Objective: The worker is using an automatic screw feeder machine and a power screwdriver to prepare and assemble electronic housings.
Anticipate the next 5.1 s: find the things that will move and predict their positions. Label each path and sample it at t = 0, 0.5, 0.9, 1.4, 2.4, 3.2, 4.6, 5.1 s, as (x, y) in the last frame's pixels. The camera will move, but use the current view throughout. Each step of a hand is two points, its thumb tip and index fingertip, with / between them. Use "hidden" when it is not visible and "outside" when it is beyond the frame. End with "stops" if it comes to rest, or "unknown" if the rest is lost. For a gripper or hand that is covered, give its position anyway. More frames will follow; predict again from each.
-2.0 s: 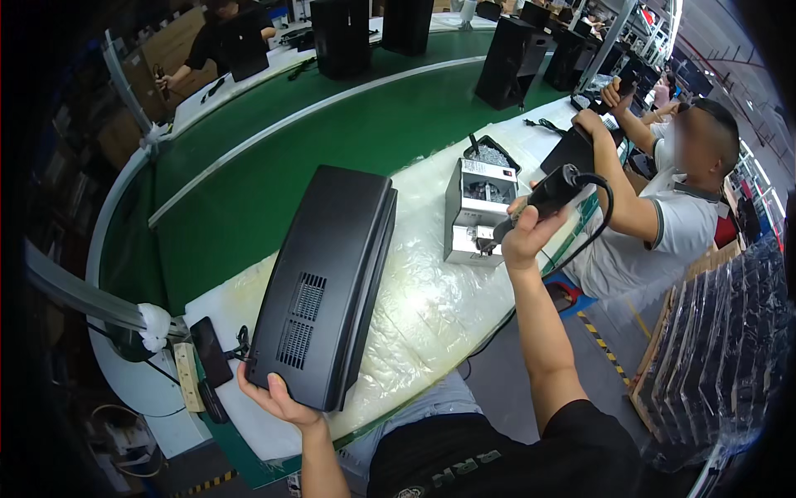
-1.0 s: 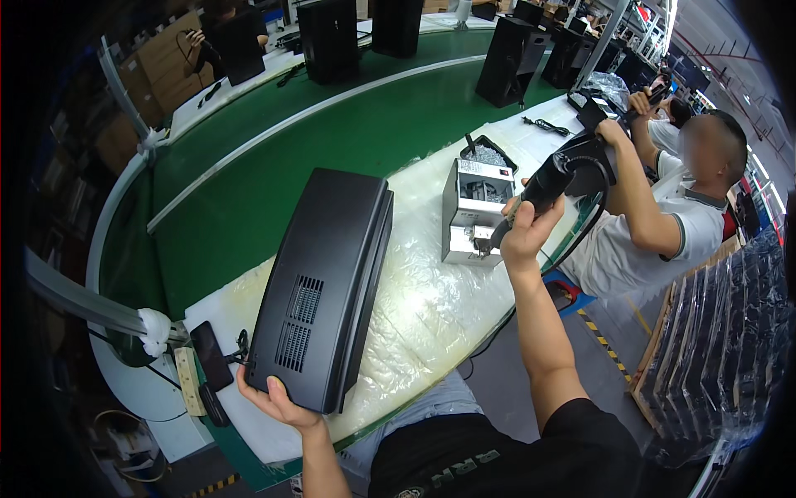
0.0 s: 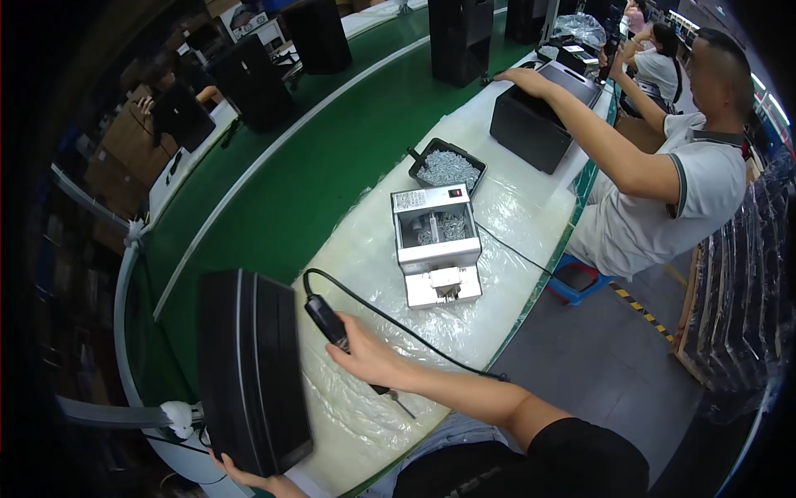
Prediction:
black speaker housing: (254, 369) (261, 368) (253, 348) (254, 352) (255, 360) (255, 365) (230, 331) (230, 331)
black corded power screwdriver: (350, 346) (309, 336) (306, 308) (304, 305) (306, 306) (332, 304) (351, 314) (351, 314)
left hand: (223, 456)/(210, 442) (209, 435)/(190, 418) (226, 419)/(201, 392) unknown
right hand: (329, 347)/(339, 312) (290, 321)/(300, 309) (298, 302)/(307, 292) (295, 312)/(312, 296) (299, 310)/(319, 285) (318, 328)/(315, 297) (489, 211)/(486, 174) (460, 163)/(463, 154)

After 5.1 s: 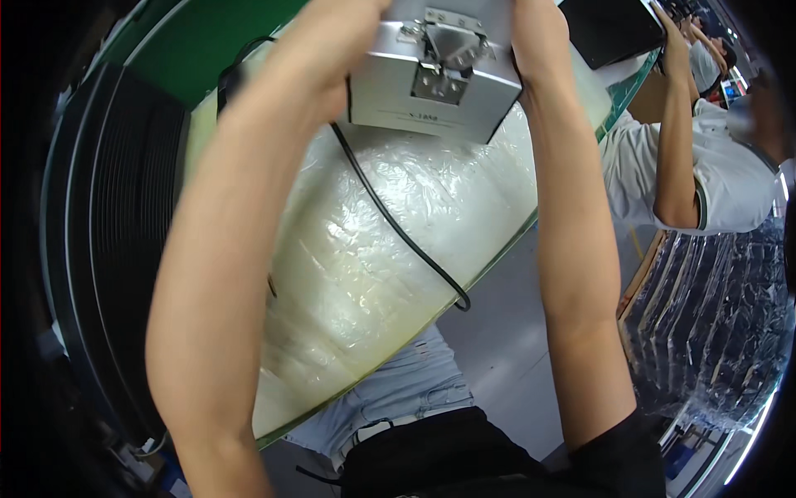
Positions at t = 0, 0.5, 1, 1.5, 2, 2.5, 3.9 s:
silver automatic screw feeder: (438, 62) (429, 27) (429, 21) (434, 9) (427, 15) (439, 21) (433, 12)

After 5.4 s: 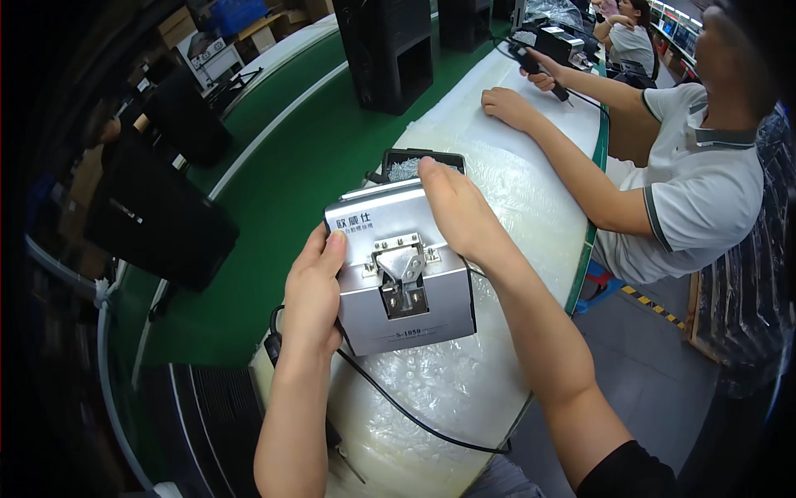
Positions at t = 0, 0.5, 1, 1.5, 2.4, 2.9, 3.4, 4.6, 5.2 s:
silver automatic screw feeder: (400, 268) (403, 268) (415, 265) (421, 259) (415, 279) (412, 314) (408, 329) (406, 313) (407, 292)
small black-handled manual screwdriver: (376, 178) (376, 178) (376, 178) (376, 178) (376, 178) (376, 178) (378, 150) (552, 249) (443, 435)
left hand: (338, 230)/(345, 221) (338, 228)/(346, 220) (345, 227)/(343, 216) (346, 229)/(353, 213) (350, 258)/(349, 235) (371, 353)/(359, 320) (424, 358)/(378, 338) (400, 288)/(360, 279) (395, 231)/(349, 234)
right hand: (430, 160)/(425, 187) (431, 154)/(425, 182) (431, 155)/(429, 173) (434, 155)/(431, 175) (440, 185)/(434, 179) (460, 210)/(452, 186) (379, 164)/(389, 157) (546, 240)/(557, 221) (448, 421)/(450, 431)

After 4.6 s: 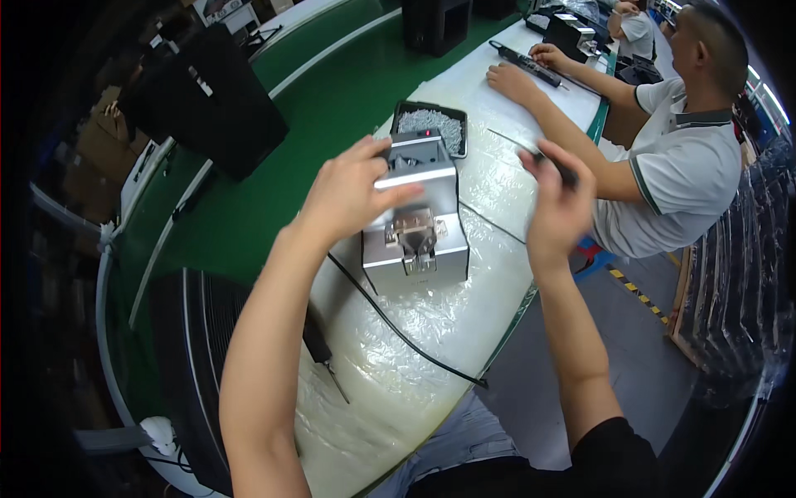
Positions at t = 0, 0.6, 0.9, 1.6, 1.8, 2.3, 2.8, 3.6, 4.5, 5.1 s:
silver automatic screw feeder: (415, 218) (418, 202) (417, 203) (419, 210) (420, 207) (417, 199) (409, 193) (404, 189) (410, 193) (428, 197)
small black-handled manual screwdriver: (542, 159) (447, 298) (473, 319) (442, 114) (437, 110) (525, 272) (434, 289) (412, 253) (423, 246) (409, 241)
left hand: (414, 192)/(378, 186) (416, 143)/(374, 148) (413, 147)/(373, 151) (421, 175)/(387, 144) (423, 175)/(389, 147) (418, 149)/(388, 141) (411, 136)/(384, 137) (406, 133)/(381, 143) (404, 137)/(384, 140) (430, 149)/(395, 147)
right hand: (539, 162)/(549, 149) (446, 309)/(451, 300) (461, 320)/(484, 311) (450, 127)/(432, 121) (448, 125)/(431, 115) (504, 261)/(517, 245) (407, 287)/(426, 267) (402, 252)/(418, 228) (406, 253)/(419, 227) (424, 241)/(432, 225)

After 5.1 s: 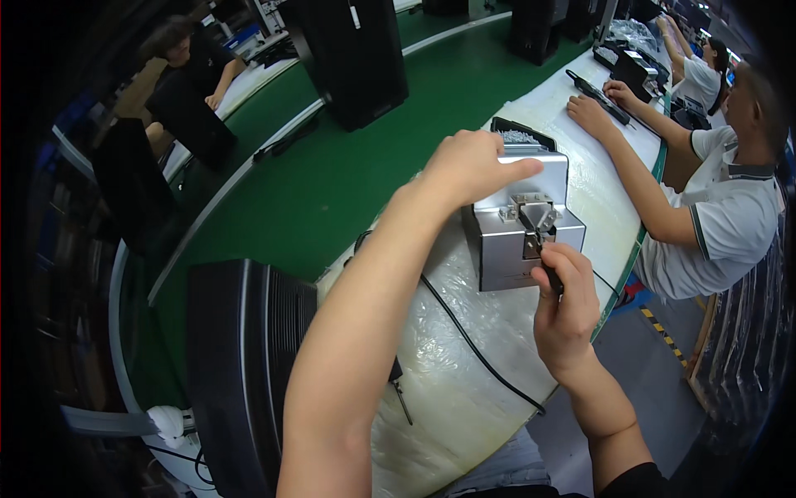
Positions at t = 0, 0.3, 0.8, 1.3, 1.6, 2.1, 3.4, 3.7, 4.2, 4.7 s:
silver automatic screw feeder: (525, 222) (526, 228) (524, 227) (497, 211) (500, 210) (501, 209) (505, 211) (515, 219) (523, 218) (512, 213)
small black-handled manual screwdriver: (549, 269) (551, 284) (556, 270) (534, 291) (529, 259) (525, 256) (531, 241) (537, 262) (547, 280) (531, 257)
left hand: (538, 174)/(493, 165) (543, 186)/(498, 174) (539, 176)/(494, 161) (509, 153)/(474, 155) (510, 152)/(474, 158) (511, 150)/(475, 160) (510, 158)/(482, 162) (526, 169)/(487, 160) (535, 168)/(491, 160) (520, 164)/(483, 158)
right hand: (534, 268)/(549, 253) (537, 282)/(551, 267) (537, 273)/(555, 257) (517, 299)/(543, 274) (510, 280)/(534, 254) (506, 282)/(531, 258) (517, 269)/(531, 241) (526, 274)/(539, 248) (535, 280)/(546, 262) (517, 261)/(532, 238)

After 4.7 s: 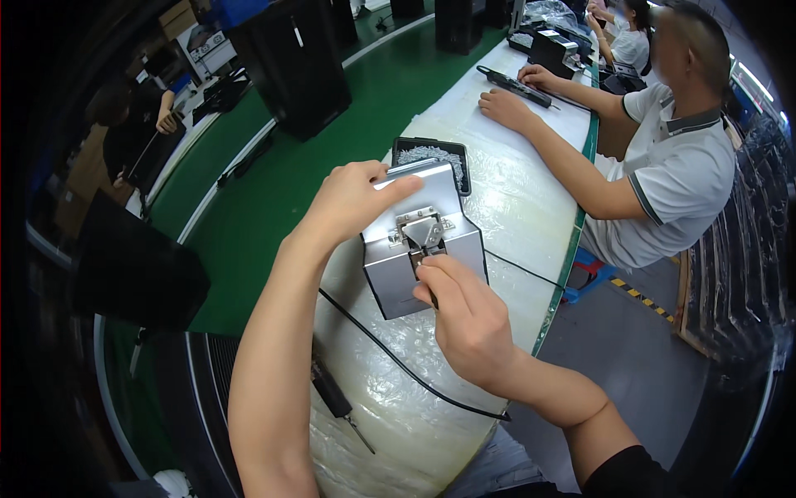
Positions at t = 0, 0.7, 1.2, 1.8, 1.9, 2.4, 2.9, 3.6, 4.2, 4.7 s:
silver automatic screw feeder: (420, 237) (421, 235) (405, 237) (397, 237) (398, 236) (410, 239) (429, 239) (434, 266) (426, 274) (421, 273)
small black-handled manual screwdriver: (430, 286) (439, 286) (439, 311) (424, 283) (424, 282) (425, 272) (467, 326) (573, 317) (552, 212) (472, 212)
left hand: (415, 187)/(384, 187) (419, 189)/(384, 187) (395, 181)/(377, 192) (394, 181)/(371, 193) (396, 179)/(374, 191) (404, 184)/(381, 190) (429, 196)/(391, 193) (444, 234)/(401, 218) (391, 269)/(353, 234) (394, 302)/(352, 274)
right hand: (420, 292)/(425, 269) (428, 291)/(436, 273) (430, 330)/(442, 308) (419, 326)/(426, 297) (419, 328)/(423, 297) (419, 299)/(425, 276) (449, 325)/(455, 307) (598, 318)/(596, 297) (531, 206)/(521, 212) (445, 209)/(443, 213)

